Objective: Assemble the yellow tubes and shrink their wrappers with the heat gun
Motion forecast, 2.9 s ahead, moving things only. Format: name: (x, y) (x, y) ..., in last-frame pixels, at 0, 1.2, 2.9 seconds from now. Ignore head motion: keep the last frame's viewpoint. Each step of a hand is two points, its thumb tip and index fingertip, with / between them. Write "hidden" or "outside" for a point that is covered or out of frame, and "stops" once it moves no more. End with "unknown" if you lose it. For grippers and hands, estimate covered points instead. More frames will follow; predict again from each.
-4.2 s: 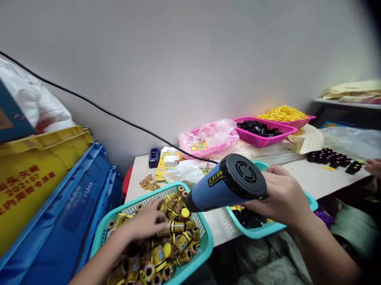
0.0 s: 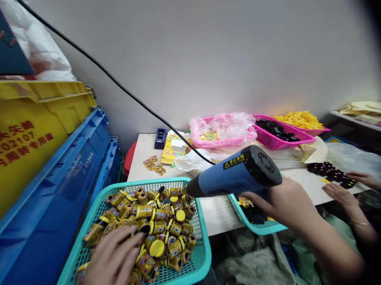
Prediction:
blue and black heat gun: (234, 174) (245, 176) (249, 172)
pile of yellow wrapped tubes: (144, 230) (142, 235) (141, 241)
left hand: (128, 260)/(138, 241) (186, 243)/(190, 233) (138, 234)/(145, 225)
right hand: (244, 192)/(258, 189) (246, 194)/(261, 195) (250, 191)/(274, 198)

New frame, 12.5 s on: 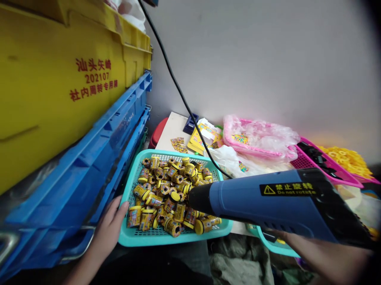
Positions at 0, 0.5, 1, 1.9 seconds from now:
blue and black heat gun: hidden (243, 185) (218, 177) (235, 189)
teal plastic basket of yellow tubes: (173, 198) (178, 206) stops
pile of yellow wrapped tubes: (170, 196) (176, 206) stops
left hand: (126, 202)/(128, 196) (132, 219)/(131, 209) (133, 219)/(132, 208) (122, 217)/(125, 204)

